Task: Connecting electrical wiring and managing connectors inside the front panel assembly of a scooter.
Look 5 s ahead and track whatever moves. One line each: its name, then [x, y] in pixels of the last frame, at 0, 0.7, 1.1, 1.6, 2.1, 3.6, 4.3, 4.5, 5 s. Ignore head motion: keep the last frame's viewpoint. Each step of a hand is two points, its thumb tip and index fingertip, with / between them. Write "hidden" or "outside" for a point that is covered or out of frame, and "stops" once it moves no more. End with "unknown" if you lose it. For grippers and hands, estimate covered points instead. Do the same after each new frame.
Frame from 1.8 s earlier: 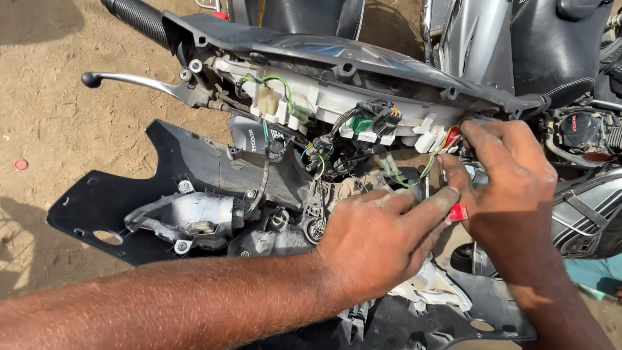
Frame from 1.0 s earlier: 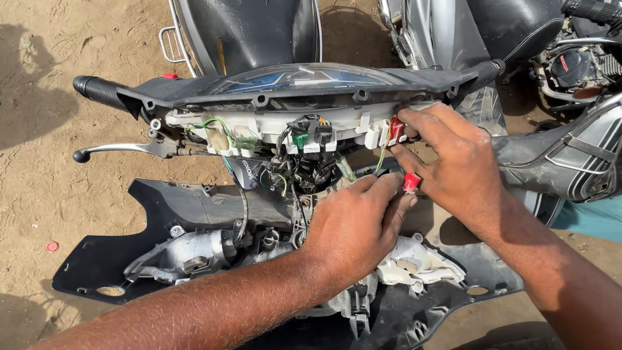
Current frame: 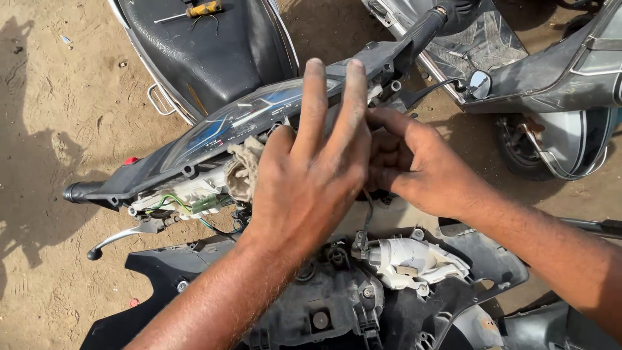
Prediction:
red wire connector plug: hidden [348, 184] [341, 175] [345, 167] [340, 165] [346, 155] [345, 150] [342, 148] [344, 145]
dirty beige rag: [243, 168] [213, 164] [213, 167] [228, 165] [236, 161] [236, 163] [238, 160] stops
scooter handlebar with speedometer panel: [255, 124] [267, 123] [258, 124] [267, 124] [269, 118] [267, 123] [265, 133] [262, 132] [260, 126]
left hand: [347, 146]/[352, 111] [319, 160]/[333, 151] [319, 162]/[335, 142] [332, 156]/[344, 129] [335, 154]/[350, 127] [332, 163]/[340, 140] [336, 158]/[332, 142] [338, 163]/[331, 147] [336, 157]/[332, 147]
right hand: [367, 177]/[355, 118] [356, 189]/[352, 188] [346, 192]/[345, 195] [358, 176]/[343, 179] [348, 173]/[337, 173] [355, 169]/[340, 164] [346, 159]/[354, 150] [354, 154]/[373, 145] [354, 151]/[369, 141]

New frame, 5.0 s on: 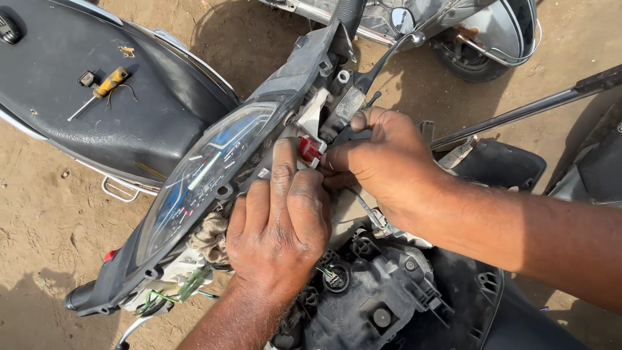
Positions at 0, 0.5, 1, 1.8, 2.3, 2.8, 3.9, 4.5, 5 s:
red wire connector plug: [315, 155] hidden hidden [344, 140] [336, 142] [332, 167] [343, 157] [335, 146] [379, 167]
dirty beige rag: [211, 234] [211, 233] [205, 124] hidden hidden hidden [218, 134] [220, 141] [198, 155]
scooter handlebar with speedometer panel: [222, 178] [231, 171] [328, 49] [330, 85] [326, 89] [312, 116] [310, 98] [311, 98] [298, 106]
left hand: [314, 174]/[305, 168] [319, 167]/[312, 126] [306, 118]/[290, 120] [320, 141]/[326, 123] [337, 144]/[311, 132] [324, 164]/[309, 154] [321, 149]/[340, 130] [322, 138]/[334, 117] [323, 154]/[330, 134]
right hand: [328, 156]/[338, 138] [333, 155]/[338, 139] [344, 156]/[336, 153] [349, 141]/[343, 144] [339, 142]/[331, 140] [347, 171]/[338, 168] [353, 163]/[349, 146] [339, 149]/[335, 143] [403, 184]/[401, 180]

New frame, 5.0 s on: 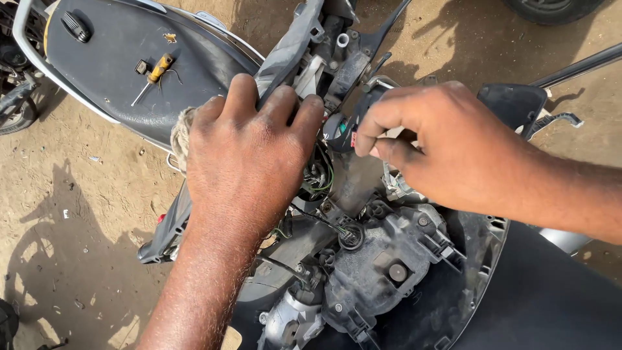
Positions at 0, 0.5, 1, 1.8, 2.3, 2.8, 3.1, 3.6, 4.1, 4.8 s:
red wire connector plug: [354, 140] [443, 264] [387, 202] hidden hidden hidden hidden [330, 133] stops
dirty beige rag: [182, 136] [182, 144] [176, 149] [185, 140] [192, 131] [200, 107] [201, 98] [198, 102] [201, 100] [200, 108]
scooter handlebar with speedometer panel: [267, 87] [266, 97] [217, 114] [226, 110] [243, 99] [249, 89] [253, 82] [254, 81] [258, 81] [259, 81]
left hand: [295, 130]/[300, 111] [290, 142]/[297, 121] [288, 157]/[292, 129] [295, 136]/[288, 109] [303, 132]/[300, 115] [304, 120]/[299, 107] [307, 106]/[301, 88] [301, 106]/[298, 88] [307, 101]/[300, 87] [303, 111]/[293, 99]
right hand: [378, 156]/[376, 152] [447, 274]/[458, 262] [394, 185]/[406, 193] [350, 154]/[344, 156] [344, 159]/[329, 150] [339, 149]/[325, 147] [334, 140]/[326, 137] [328, 135]/[327, 134] [332, 133]/[323, 143] [329, 135]/[321, 143]

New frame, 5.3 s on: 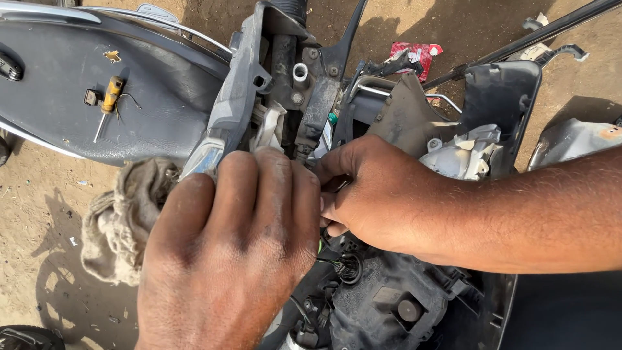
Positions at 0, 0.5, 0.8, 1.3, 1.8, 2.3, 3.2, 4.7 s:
red wire connector plug: [322, 203] [312, 183] [312, 182] [310, 161] [309, 179] [310, 195] [310, 189] [312, 188]
dirty beige rag: [121, 222] [128, 258] [150, 281] [160, 249] [155, 294] [150, 314] [115, 264] [124, 255]
scooter handlebar with speedometer panel: [204, 163] [218, 156] [218, 178] [233, 142] [213, 179] [201, 210] [202, 194] [211, 182]
left hand: [270, 192]/[253, 210] [272, 196]/[259, 205] [286, 198]/[274, 178] [287, 178]/[278, 143] [275, 207]/[257, 174] [261, 225]/[255, 195] [260, 210]/[252, 197] [274, 207]/[269, 194]
right hand: [307, 199]/[301, 205] [317, 188]/[307, 189] [312, 183]/[305, 187] [318, 163]/[307, 169] [331, 188]/[289, 174] [316, 205]/[287, 188] [315, 196]/[287, 182] [317, 194]/[305, 185]

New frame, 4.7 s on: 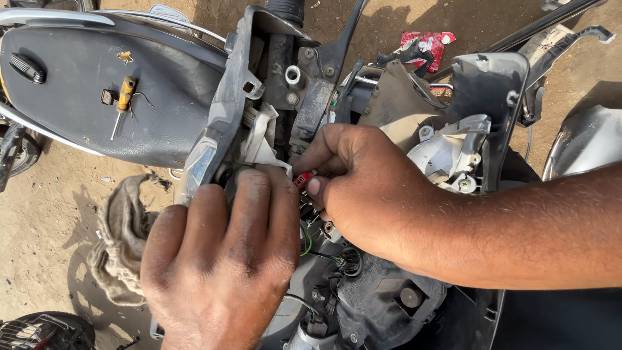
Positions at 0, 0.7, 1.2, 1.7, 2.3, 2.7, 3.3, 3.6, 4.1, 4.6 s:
red wire connector plug: [302, 181] [306, 189] [306, 182] [302, 179] [296, 182] [290, 183] [289, 170] [287, 173] [286, 164] [290, 164]
dirty beige rag: [121, 241] [99, 278] [145, 281] [148, 282] [143, 286] [144, 285] [148, 278] [147, 283] [133, 269] [115, 241]
scooter handlebar with speedometer panel: [201, 175] [173, 196] [179, 210] [188, 206] [183, 206] [179, 209] [184, 197] [178, 198] [184, 183] [185, 142]
left hand: [262, 198]/[256, 186] [215, 182]/[219, 175] [245, 202]/[232, 199] [245, 198]/[235, 186] [241, 200]/[231, 187] [245, 203]/[234, 184] [250, 199]/[230, 166] [252, 201]/[235, 165] [261, 191]/[241, 161] [245, 174]/[235, 166]
right hand: [307, 186]/[296, 178] [311, 194]/[295, 198] [311, 187]/[300, 188] [304, 180]/[306, 177] [303, 188]/[305, 188] [305, 187]/[301, 185] [303, 171]/[294, 172] [306, 173]/[296, 174] [301, 165]/[294, 164] [300, 160]/[296, 160]

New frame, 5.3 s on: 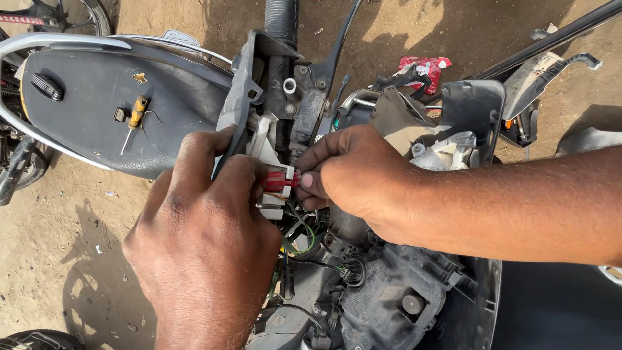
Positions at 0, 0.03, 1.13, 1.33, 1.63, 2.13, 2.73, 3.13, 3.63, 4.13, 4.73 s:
red wire connector plug: [293, 180] [293, 181] [288, 209] [286, 211] [290, 210] [288, 203] [279, 214] [272, 224] [273, 229] stops
dirty beige rag: hidden hidden [134, 268] [130, 285] [134, 294] [133, 290] [146, 301] [117, 345] outside [243, 328] [221, 345]
scooter handlebar with speedometer panel: [225, 146] [226, 145] [208, 179] [205, 179] [196, 183] [187, 208] [184, 212] [155, 268] [184, 280] [200, 254] [188, 280]
black headlight cover assembly: [397, 295] [397, 295] [397, 295] [397, 295] [397, 295] [397, 295] [397, 295] [397, 295] [386, 317] [393, 303] [390, 306]
left hand: [242, 199]/[251, 181] [241, 201]/[250, 183] [246, 225]/[262, 200] [251, 224]/[261, 201] [249, 219]/[248, 206] [246, 231]/[241, 215] [267, 225]/[245, 223] [224, 298]/[214, 281] [288, 329]/[275, 307] [292, 281]/[275, 262] [276, 284]/[264, 279]
right hand: [306, 175]/[297, 175] [307, 177]/[297, 177] [301, 205]/[295, 204] [304, 205]/[300, 205] [314, 221]/[294, 210] [306, 219]/[301, 214] [303, 215]/[295, 219] [315, 240]/[291, 220] outside outside outside

